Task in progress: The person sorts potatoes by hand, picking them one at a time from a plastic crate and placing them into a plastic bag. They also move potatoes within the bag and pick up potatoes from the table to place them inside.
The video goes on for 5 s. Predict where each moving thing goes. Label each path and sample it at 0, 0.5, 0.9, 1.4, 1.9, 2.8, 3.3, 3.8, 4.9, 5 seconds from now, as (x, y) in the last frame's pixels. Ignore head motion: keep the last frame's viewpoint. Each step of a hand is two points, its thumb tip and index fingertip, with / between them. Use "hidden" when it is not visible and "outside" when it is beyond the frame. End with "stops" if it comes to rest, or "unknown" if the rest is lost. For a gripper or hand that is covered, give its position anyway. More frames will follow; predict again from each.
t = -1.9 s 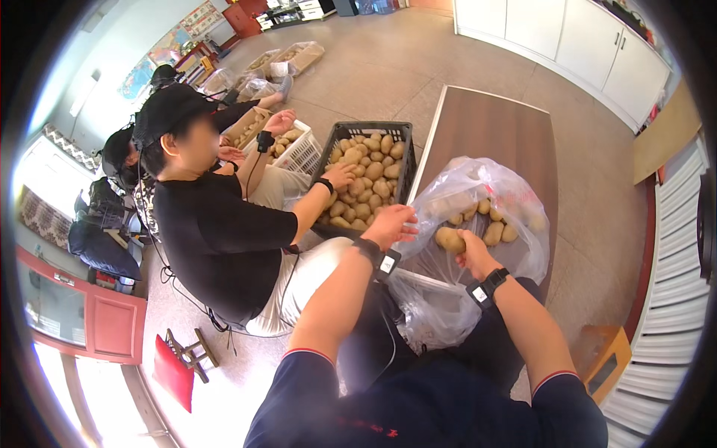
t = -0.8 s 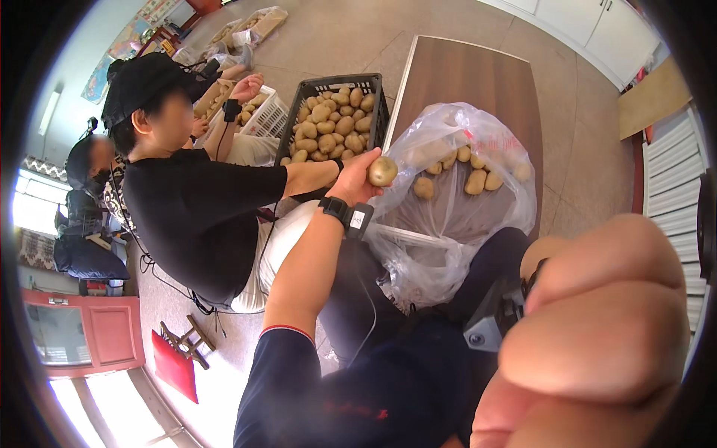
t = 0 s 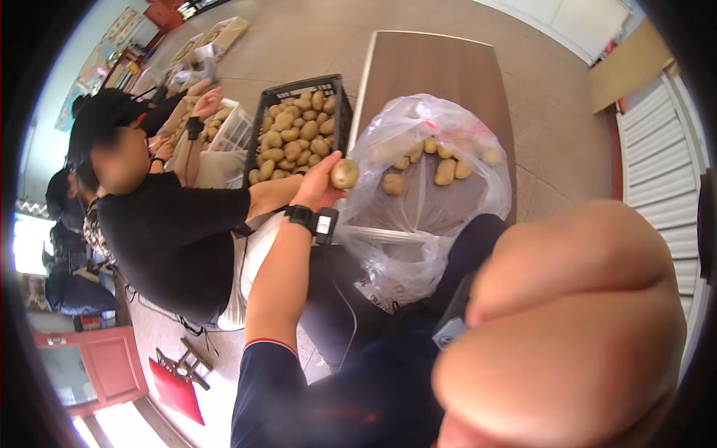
smooth oval potato: (344, 174) (346, 172) (344, 171) (342, 169) (342, 169) (325, 165) (317, 160) hidden hidden hidden
small round potato: (392, 184) (392, 184) (392, 184) (392, 184) (392, 184) (392, 184) (392, 184) (390, 184) (406, 200) (411, 190)
left hand: (339, 153)/(349, 164) (339, 147)/(350, 158) (338, 148)/(349, 158) (335, 145)/(345, 155) (332, 145)/(345, 155) (308, 148)/(322, 152) (301, 154)/(310, 155) (307, 155)/(312, 158) (339, 157)/(342, 159) (339, 156)/(343, 159)
right hand: (431, 445)/(491, 392) (332, 428)/(386, 388) (369, 444)/(427, 396) outside/(483, 399) unknown

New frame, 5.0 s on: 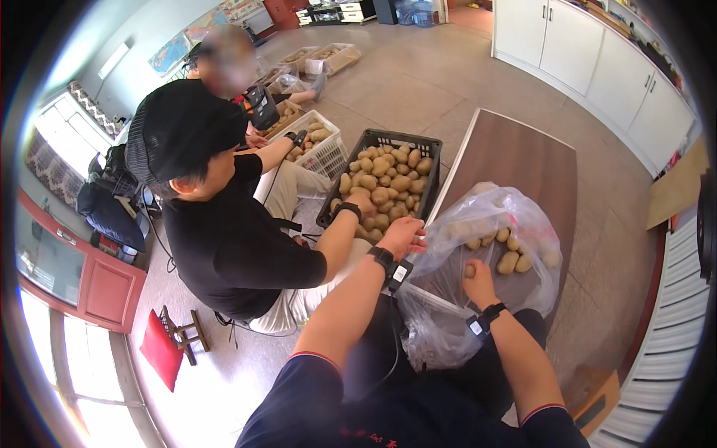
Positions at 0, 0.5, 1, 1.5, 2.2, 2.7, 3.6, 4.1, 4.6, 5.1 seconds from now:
small round potato: (470, 270) (445, 253) (433, 244) (400, 223) (388, 222) hidden hidden hidden hidden hidden
oblong potato: (507, 262) (507, 262) (507, 262) (506, 259) (483, 269) (491, 276) (455, 261) (441, 238) (408, 215) (401, 219)
left hand: (421, 220)/(422, 222) (433, 232)/(434, 236) (435, 226)/(439, 234) (395, 208)/(402, 213) (383, 215)/(386, 215) (420, 217)/(422, 220) (460, 241)/(458, 245) (441, 221)/(443, 225) (401, 207)/(402, 206) (397, 212)/(399, 210)
right hand: (467, 275)/(468, 260) (447, 248)/(440, 253) (447, 250)/(450, 246) (499, 263)/(511, 252) (482, 277)/(488, 260) (489, 277)/(496, 262) (468, 240)/(460, 258) (492, 243)/(495, 242) (516, 245)/(524, 245) (510, 245)/(523, 240)

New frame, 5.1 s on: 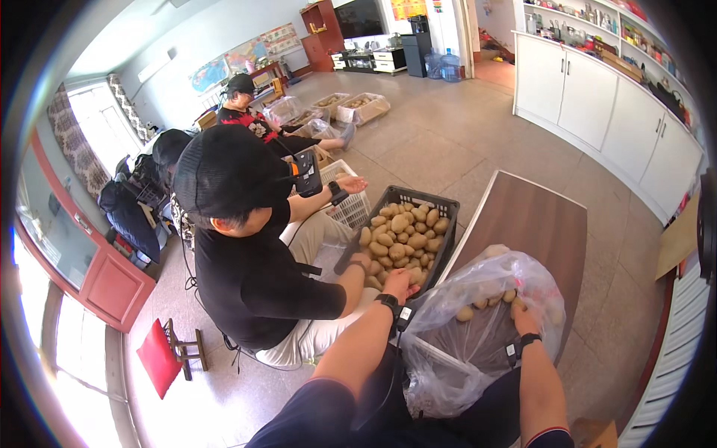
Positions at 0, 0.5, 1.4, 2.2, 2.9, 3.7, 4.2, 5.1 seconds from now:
oval potato: (519, 306) (514, 316) (475, 324) (477, 326) (465, 318) (417, 278) (407, 281) hidden
large potato: hidden hidden hidden (494, 321) (485, 320) (474, 320) (473, 324) (471, 332)
left hand: (411, 268)/(414, 267) (408, 279)/(403, 276) (399, 274)/(397, 266) (424, 271)/(425, 269) (458, 289)/(455, 292) (418, 268)/(420, 268) (404, 276)/(403, 267) (428, 279)/(429, 279)
right hand: (516, 304)/(529, 299) (504, 305)/(515, 297) (474, 334)/(487, 317) (506, 317)/(516, 311) (474, 317)/(468, 304) (475, 323)/(476, 311) (473, 336)/(470, 324) (476, 327)/(475, 315)

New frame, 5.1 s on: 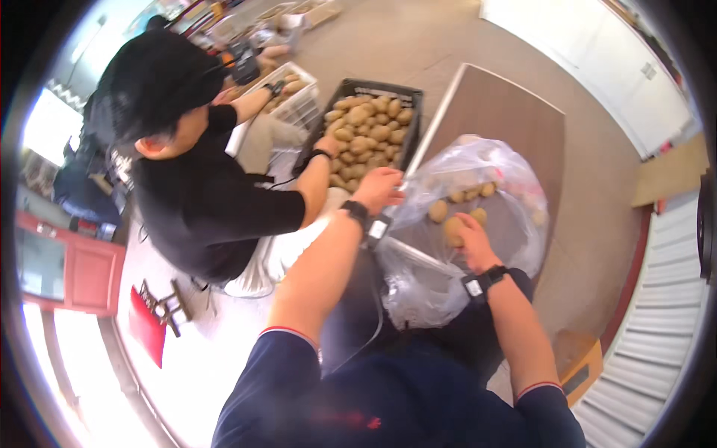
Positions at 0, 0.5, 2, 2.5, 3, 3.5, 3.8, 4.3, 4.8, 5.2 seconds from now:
large potato: (453, 231) (431, 206) (378, 176) (406, 182) hidden hidden hidden hidden hidden hidden
small oval potato: (438, 211) hidden hidden (461, 243) (451, 222) (427, 210) (418, 205) (378, 173) (369, 174) hidden
oval potato: (478, 216) (478, 216) (478, 216) (478, 216) (478, 216) (478, 216) (478, 216) (479, 217) (463, 226) (463, 225)
left hand: (400, 171)/(401, 172) (426, 183)/(425, 191) (379, 165)/(377, 161) (381, 176)/(382, 171) (399, 171)/(401, 174) (431, 192)/(430, 202) (423, 190)/(424, 198) (377, 160)/(382, 162) (369, 168)/(372, 164) (387, 164)/(388, 166)
right hand: (458, 225)/(456, 212) (435, 207)/(432, 194) (449, 232)/(446, 218) (453, 242)/(452, 230) (456, 215)/(447, 211) (438, 204)/(428, 208) (437, 205)/(431, 204) (475, 218)/(477, 205) (470, 228)/(471, 217) (456, 229)/(463, 215)

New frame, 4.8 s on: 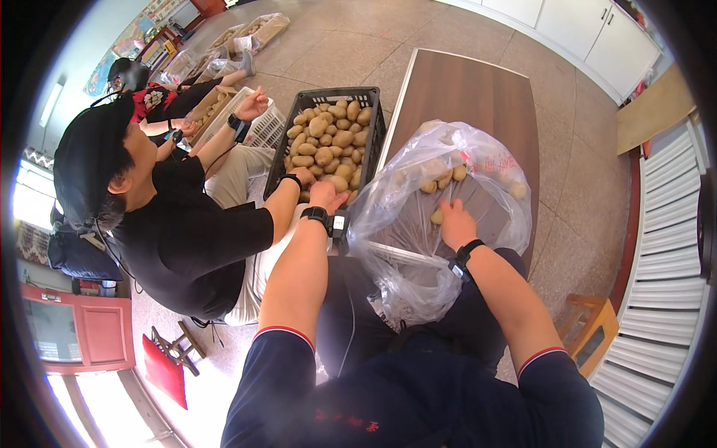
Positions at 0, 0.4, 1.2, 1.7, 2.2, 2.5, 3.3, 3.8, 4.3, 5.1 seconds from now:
translucent plastic bag: (439, 218) (439, 218) (439, 218) (439, 218) (439, 218) (439, 218) (454, 211) (455, 214) (449, 212) (449, 210)
oval potato: (438, 216) (438, 215) (396, 208) (355, 182) (350, 183) hidden hidden hidden hidden hidden
yellowish oval potato: hidden hidden hidden hidden hidden hidden hidden (500, 175) (478, 185) (478, 185)
round potato: hidden hidden hidden hidden hidden hidden hidden hidden (473, 177) (455, 189)
left hand: (335, 178)/(338, 173) (350, 171)/(353, 172) (396, 187)/(402, 195) (351, 169)/(359, 173) (345, 178)/(348, 181) (375, 181)/(377, 184) (400, 189)/(402, 191) (401, 190)/(401, 191) (404, 195)/(403, 196) (403, 192)/(394, 173)
right hand: (448, 216)/(447, 205) (434, 220)/(438, 205) (402, 197)/(401, 212) (423, 202)/(422, 206) (472, 193)/(476, 188) (485, 186)/(486, 188) (495, 174)/(499, 182) (481, 183)/(488, 186) (476, 173)/(482, 177) (476, 147)/(483, 145)

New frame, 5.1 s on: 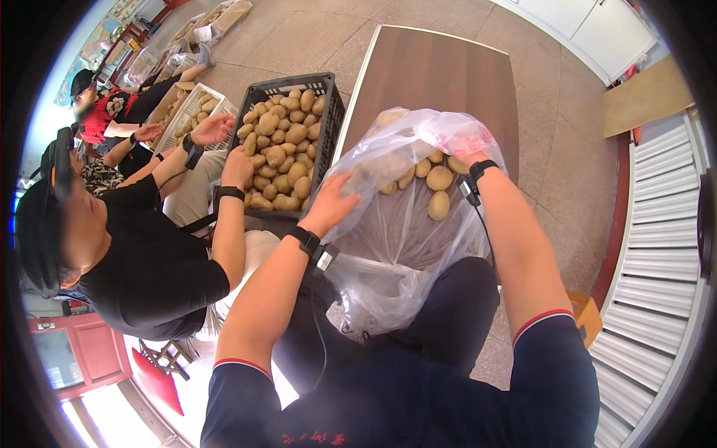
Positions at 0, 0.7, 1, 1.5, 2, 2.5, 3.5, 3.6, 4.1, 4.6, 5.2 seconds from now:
translucent plastic bag: (409, 215) (394, 214) (407, 207) (399, 194) (400, 199) (404, 203) stops
large potato: hidden hidden (392, 166) (392, 166) (396, 186) (408, 215) (408, 215) (409, 214) (412, 211) hidden hidden
left hand: (357, 195)/(348, 171) (374, 197)/(354, 173) (352, 161)/(345, 162) (336, 130)/(336, 136) (338, 138)/(338, 144) (350, 148)/(346, 152) (339, 169)/(342, 163) (340, 172)/(345, 169) (322, 182)/(326, 182) (333, 184)/(339, 183) (340, 184)/(345, 184)
right hand: (444, 135)/(453, 131) (435, 170)/(446, 162) (417, 155)/(429, 151) (380, 129)/(392, 123) (382, 149)/(383, 129) (391, 180)/(389, 156) (418, 229)/(416, 212) (393, 248)/(393, 229) (405, 226)/(420, 204) (399, 228)/(401, 196) (397, 228)/(403, 204)

